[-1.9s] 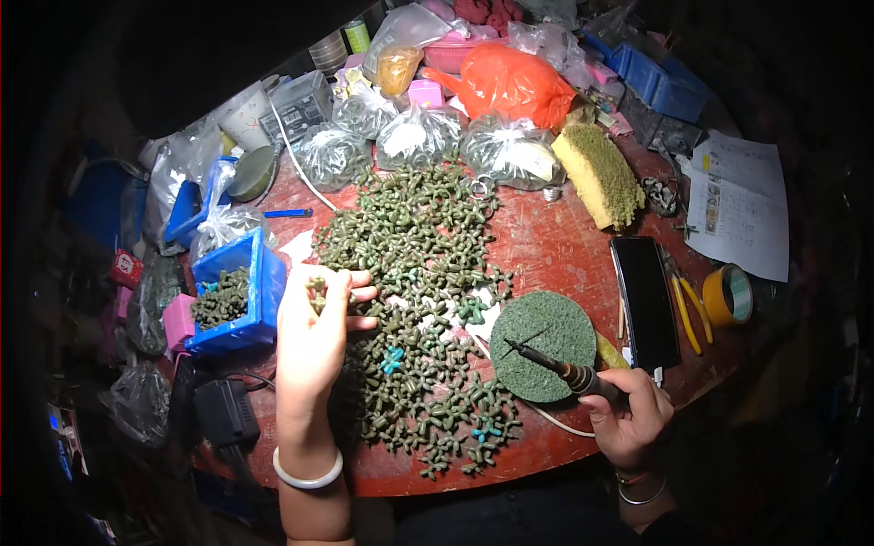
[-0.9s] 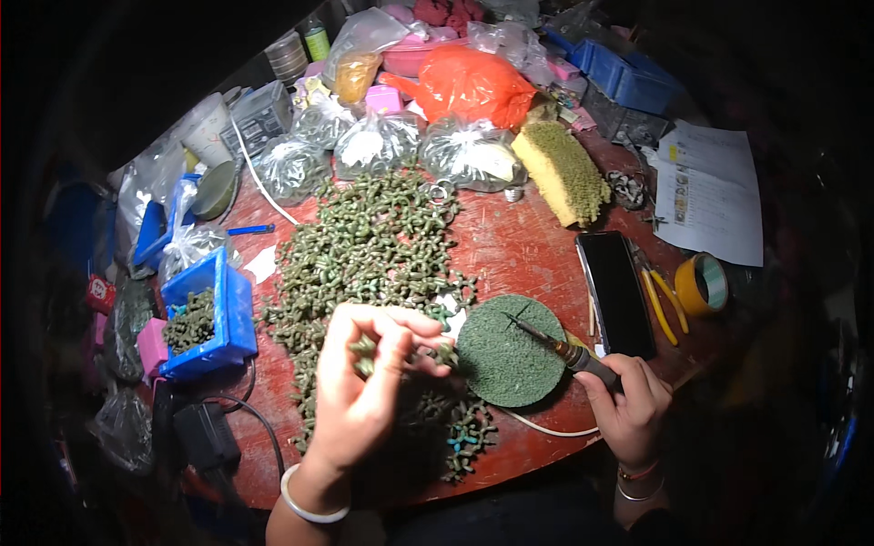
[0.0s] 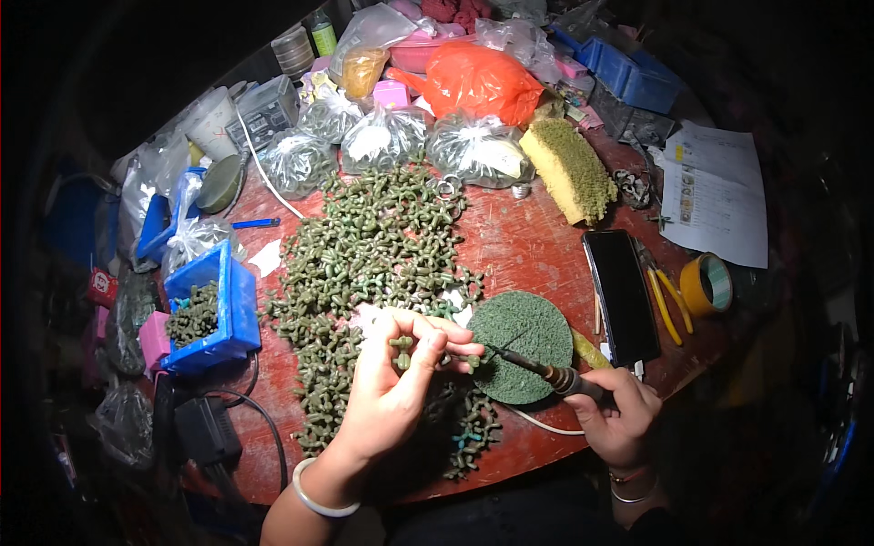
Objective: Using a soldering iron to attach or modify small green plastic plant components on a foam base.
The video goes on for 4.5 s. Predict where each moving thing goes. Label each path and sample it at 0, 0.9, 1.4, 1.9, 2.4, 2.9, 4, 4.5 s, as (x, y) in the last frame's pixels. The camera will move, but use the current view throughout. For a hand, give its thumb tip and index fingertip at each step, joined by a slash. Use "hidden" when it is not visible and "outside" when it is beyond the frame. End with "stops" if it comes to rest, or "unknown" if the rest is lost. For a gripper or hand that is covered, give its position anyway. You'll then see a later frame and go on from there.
soldering iron: (557, 375) (577, 349) (544, 377) (544, 376) (543, 376) (543, 377) (545, 376) (579, 364)
small bunch of green plastic sprigs: (426, 352) (421, 349) (421, 348) (422, 348) (420, 348) (421, 349) (422, 347) (410, 331)
left hand: (436, 334)/(437, 335) (424, 327)/(430, 331) (429, 328)/(430, 331) (430, 328)/(432, 332) (429, 328)/(432, 332) (429, 328)/(432, 331) (428, 327)/(431, 331) (387, 310)/(403, 314)
right hand: (568, 391)/(592, 377) (586, 375)/(608, 366) (554, 396)/(577, 380) (551, 398)/(580, 378) (549, 399)/(582, 379) (549, 400)/(582, 379) (553, 396)/(586, 379) (582, 390)/(611, 371)

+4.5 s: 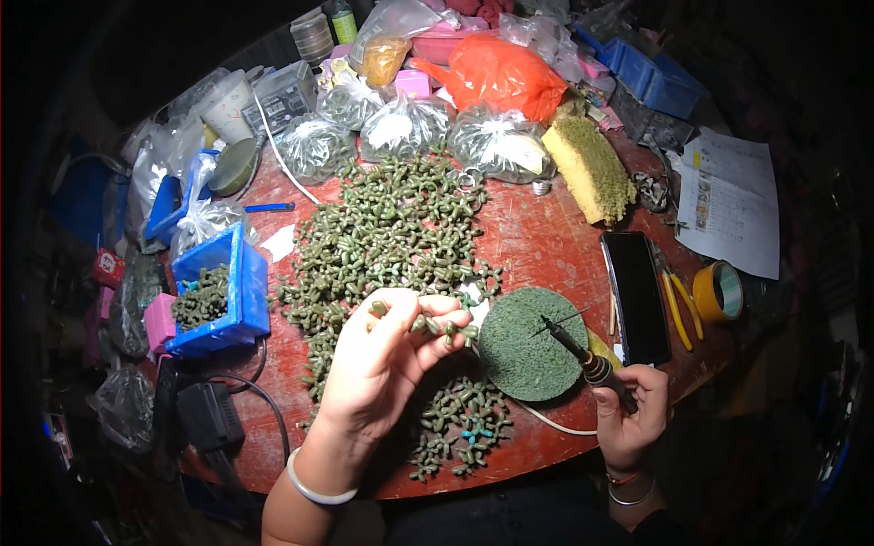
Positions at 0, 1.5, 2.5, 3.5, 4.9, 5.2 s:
soldering iron: (591, 364) (576, 367) (568, 362) (567, 363) (568, 363) (595, 357)
small bunch of green plastic sprigs: (426, 324) (272, 347) (169, 298) (153, 306) hidden hidden
left hand: (404, 301)/(419, 306) (263, 326)/(274, 324) (164, 279)/(167, 285) (158, 285)/(162, 291) (400, 309)/(393, 308) (445, 343)/(445, 303)
right hand: (593, 391)/(622, 373) (581, 390)/(610, 374) (580, 383)/(603, 375) (579, 386)/(604, 377) (576, 385)/(606, 375) (606, 384)/(628, 370)

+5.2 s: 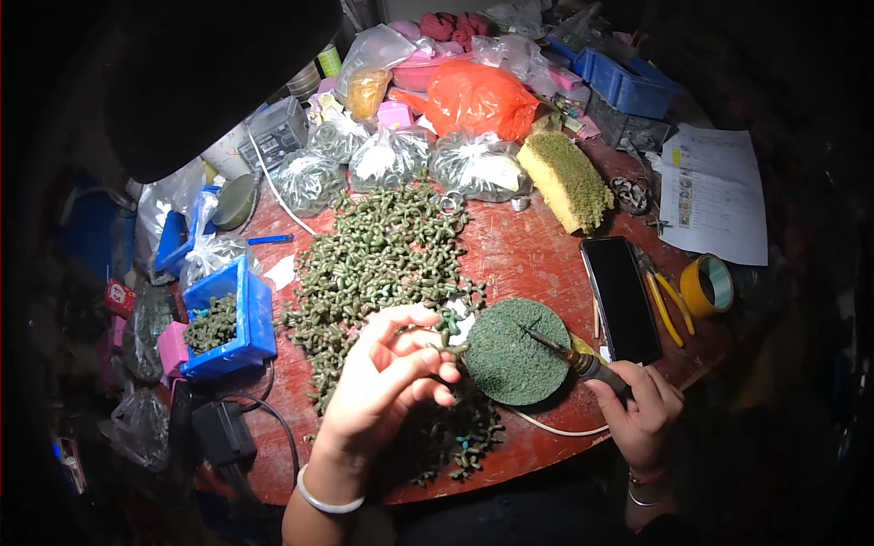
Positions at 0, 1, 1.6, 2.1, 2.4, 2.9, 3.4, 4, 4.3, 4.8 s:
soldering iron: (580, 360) (581, 354) (544, 378) (542, 377) (542, 377) (561, 372) (559, 370) (588, 359) (589, 355) (558, 369)
green plastic sprig: (445, 347) (459, 353) (465, 358) (464, 361) (464, 361) (458, 354) hidden hidden hidden hidden
left hand: (432, 354)/(431, 318) (459, 363)/(454, 339) (465, 366)/(455, 349) (467, 369)/(457, 352) (467, 369)/(457, 352) (455, 359)/(447, 334) (393, 312)/(375, 289) (458, 363)/(449, 348) (449, 345)/(445, 345) (450, 352)/(462, 351)
right hand: (594, 385)/(614, 370) (599, 378)/(616, 364) (558, 396)/(574, 375) (555, 397)/(571, 376) (554, 397)/(571, 377) (566, 393)/(584, 372) (567, 392)/(586, 370) (600, 380)/(616, 367) (600, 380)/(619, 365) (566, 388)/(586, 370)

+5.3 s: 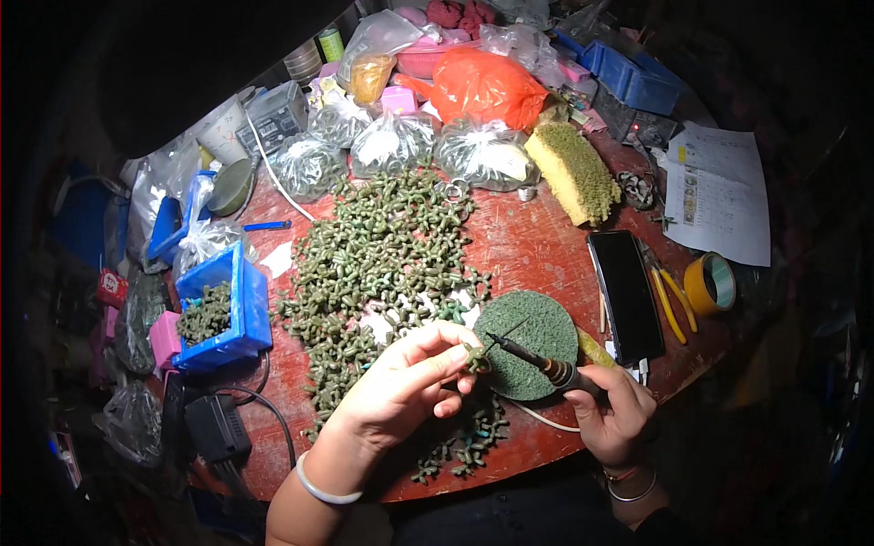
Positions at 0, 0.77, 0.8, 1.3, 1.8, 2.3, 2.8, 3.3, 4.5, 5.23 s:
soldering iron: (557, 370) (558, 371) (565, 370) (589, 352) (551, 375) (549, 376) (555, 373) (566, 373) (599, 348) (589, 363)
green plastic sprig: (477, 359) (475, 358) (474, 358) (472, 356) (476, 358) (476, 359) (475, 359) (336, 304) hidden hidden
left hand: (461, 353)/(473, 346) (460, 351)/(474, 345) (460, 351)/(474, 345) (457, 355)/(467, 342) (461, 358)/(473, 347) (462, 357)/(474, 348) (461, 355)/(473, 346) (323, 290)/(328, 281) (470, 364)/(462, 351) (474, 368)/(468, 356)
right hand: (565, 391)/(583, 369) (567, 390)/(587, 370) (568, 390)/(589, 370) (602, 377)/(623, 362) (561, 393)/(581, 374) (560, 395)/(578, 375) (562, 394)/(583, 372) (569, 394)/(591, 372) (614, 367)/(628, 361) (595, 380)/(615, 368)

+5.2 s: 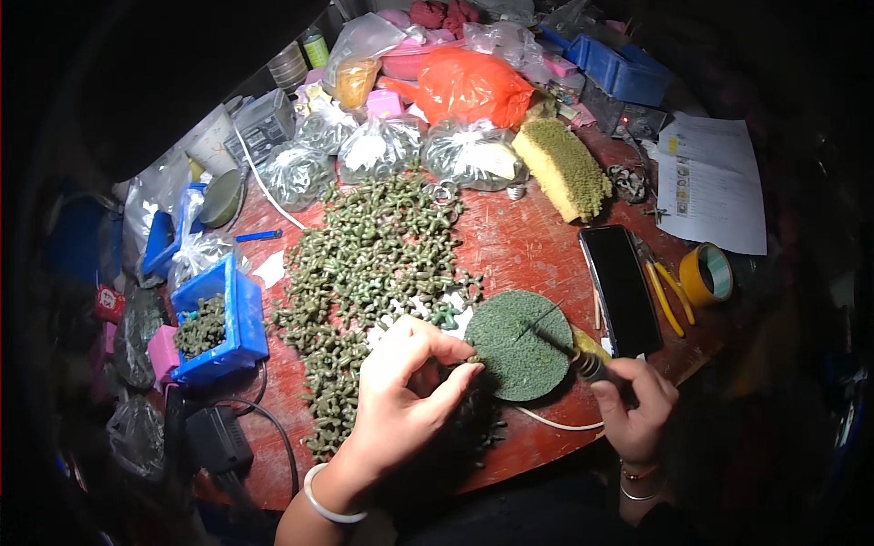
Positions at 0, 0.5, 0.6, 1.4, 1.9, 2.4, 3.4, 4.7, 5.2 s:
soldering iron: (583, 362) (551, 370) (549, 370) (549, 370) (549, 370) (550, 370) (566, 363) (576, 363) (577, 361)
green plastic sprig: (475, 360) (472, 358) (472, 357) (472, 356) (471, 355) (472, 356) (455, 349) (456, 359) (423, 331)
left hand: (467, 372)/(460, 360) (458, 371)/(460, 356) (458, 372)/(459, 355) (461, 367)/(462, 354) (461, 365)/(462, 352) (461, 365)/(462, 353) (463, 362)/(454, 343) (460, 369)/(456, 348) (395, 328)/(405, 306)
right hand: (589, 379)/(610, 365) (561, 388)/(579, 374) (560, 389)/(578, 375) unknown

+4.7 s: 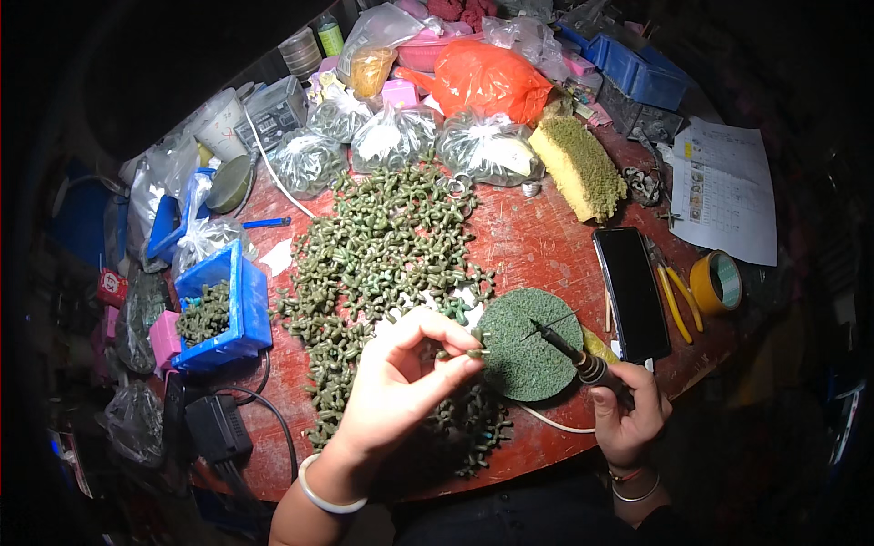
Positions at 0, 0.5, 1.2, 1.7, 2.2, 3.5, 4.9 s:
soldering iron: (587, 364) (589, 363) (578, 363) (578, 361) (576, 360) (570, 360) (571, 372)
green plastic sprig: (468, 355) (435, 325) (184, 287) (193, 299) hidden hidden hidden
left hand: (471, 365)/(468, 344) (407, 321)/(418, 298) (177, 281)/(170, 275) (183, 289)/(184, 291) (194, 293)/(192, 295) (368, 302)/(350, 287) (480, 376)/(485, 345)

